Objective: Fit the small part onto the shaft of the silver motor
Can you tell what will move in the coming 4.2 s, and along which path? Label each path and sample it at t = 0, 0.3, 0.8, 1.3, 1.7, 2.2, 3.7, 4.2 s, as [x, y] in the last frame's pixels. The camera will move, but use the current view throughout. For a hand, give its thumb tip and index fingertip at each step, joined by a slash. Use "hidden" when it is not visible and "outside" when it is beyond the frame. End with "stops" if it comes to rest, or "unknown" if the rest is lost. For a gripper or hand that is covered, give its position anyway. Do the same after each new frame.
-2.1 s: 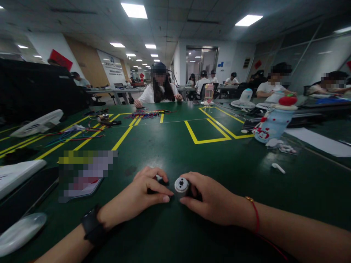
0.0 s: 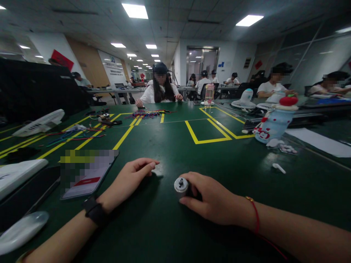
left hand: [157, 163]/[159, 164] [160, 168]/[163, 170] [180, 181]/[184, 181] [169, 194]/[172, 195] [163, 176]/[168, 176] [162, 184]/[166, 179] [163, 165]/[169, 162] [155, 160]/[160, 162]

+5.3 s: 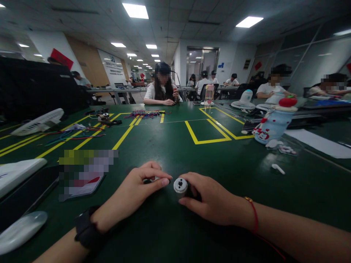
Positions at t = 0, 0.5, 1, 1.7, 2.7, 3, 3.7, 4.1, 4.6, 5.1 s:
small metal pinion gear: [171, 180] [169, 196] [169, 196] [181, 180] [181, 181] [181, 181] [181, 181] [181, 181] [181, 181] [177, 179]
left hand: [169, 180]/[174, 180] [166, 185]/[172, 183] [162, 187]/[166, 179] [178, 183]/[188, 178] [163, 176]/[167, 172] [179, 185]/[184, 176] [170, 196]/[173, 198] [161, 175]/[166, 175] [163, 196]/[168, 180] [175, 181]/[181, 177]

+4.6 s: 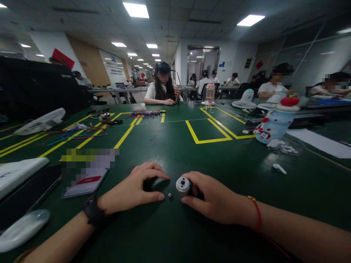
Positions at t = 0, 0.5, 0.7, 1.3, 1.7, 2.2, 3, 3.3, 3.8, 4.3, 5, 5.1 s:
small metal pinion gear: [170, 196] [178, 178] [182, 180] [182, 182] [182, 182] [182, 182] [182, 182] [182, 182] [182, 182] [171, 180] [180, 178] [182, 181]
left hand: [164, 196]/[169, 180] [175, 180]/[182, 176] [180, 183]/[189, 178] [160, 167]/[164, 167] [160, 169]/[165, 170] [181, 179]/[186, 181] [170, 197]/[176, 196] [162, 174]/[171, 170] [159, 175]/[166, 169] [170, 182]/[173, 182] [177, 178]/[184, 178] [179, 181]/[186, 181]

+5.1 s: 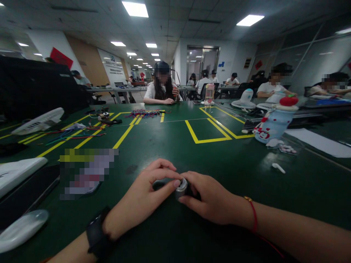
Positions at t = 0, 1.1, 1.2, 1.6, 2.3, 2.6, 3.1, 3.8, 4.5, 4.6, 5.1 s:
small metal pinion gear: [182, 180] [181, 181] [181, 181] [175, 173] [169, 195] [169, 195] [170, 197] [176, 189] [181, 181] stops
left hand: [178, 181]/[185, 181] [168, 181]/[172, 170] [174, 183]/[178, 173] [172, 176]/[177, 175] [162, 174]/[167, 175] [160, 174]/[165, 175] [171, 203]/[173, 197] [180, 184]/[191, 179] [151, 158]/[156, 159] [153, 160]/[157, 160] [182, 182]/[185, 182]

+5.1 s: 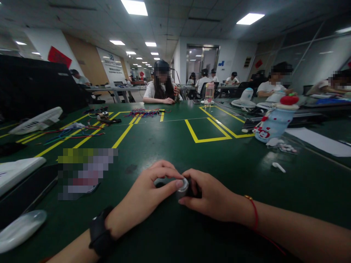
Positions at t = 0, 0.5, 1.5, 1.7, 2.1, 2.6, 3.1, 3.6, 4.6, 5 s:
small metal pinion gear: [181, 181] [181, 181] [181, 181] [181, 181] [177, 176] [181, 181] [181, 181] [182, 180] [169, 195] [169, 195]
left hand: [182, 181]/[185, 182] [169, 192]/[174, 192] [161, 178]/[168, 177] [165, 203]/[171, 190] [173, 179]/[180, 174] [168, 172]/[175, 168] [160, 167]/[163, 167] [180, 183]/[185, 182] [165, 181]/[171, 181] [160, 181]/[167, 175]

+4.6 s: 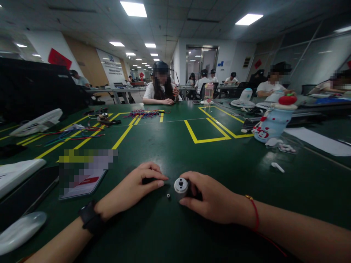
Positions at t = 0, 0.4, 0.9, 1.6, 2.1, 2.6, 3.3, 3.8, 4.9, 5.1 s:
small metal pinion gear: [168, 196] [168, 196] [171, 177] [180, 181] [180, 181] [180, 181] [180, 181] [180, 181] [177, 179] [180, 180]
left hand: [164, 182]/[170, 182] [160, 182]/[166, 175] [169, 179]/[174, 177] [166, 171]/[171, 171] [151, 159]/[154, 160] [176, 181]/[181, 177] [170, 195]/[172, 195] [159, 173]/[164, 175] [174, 181]/[178, 178] [176, 183]/[184, 180]

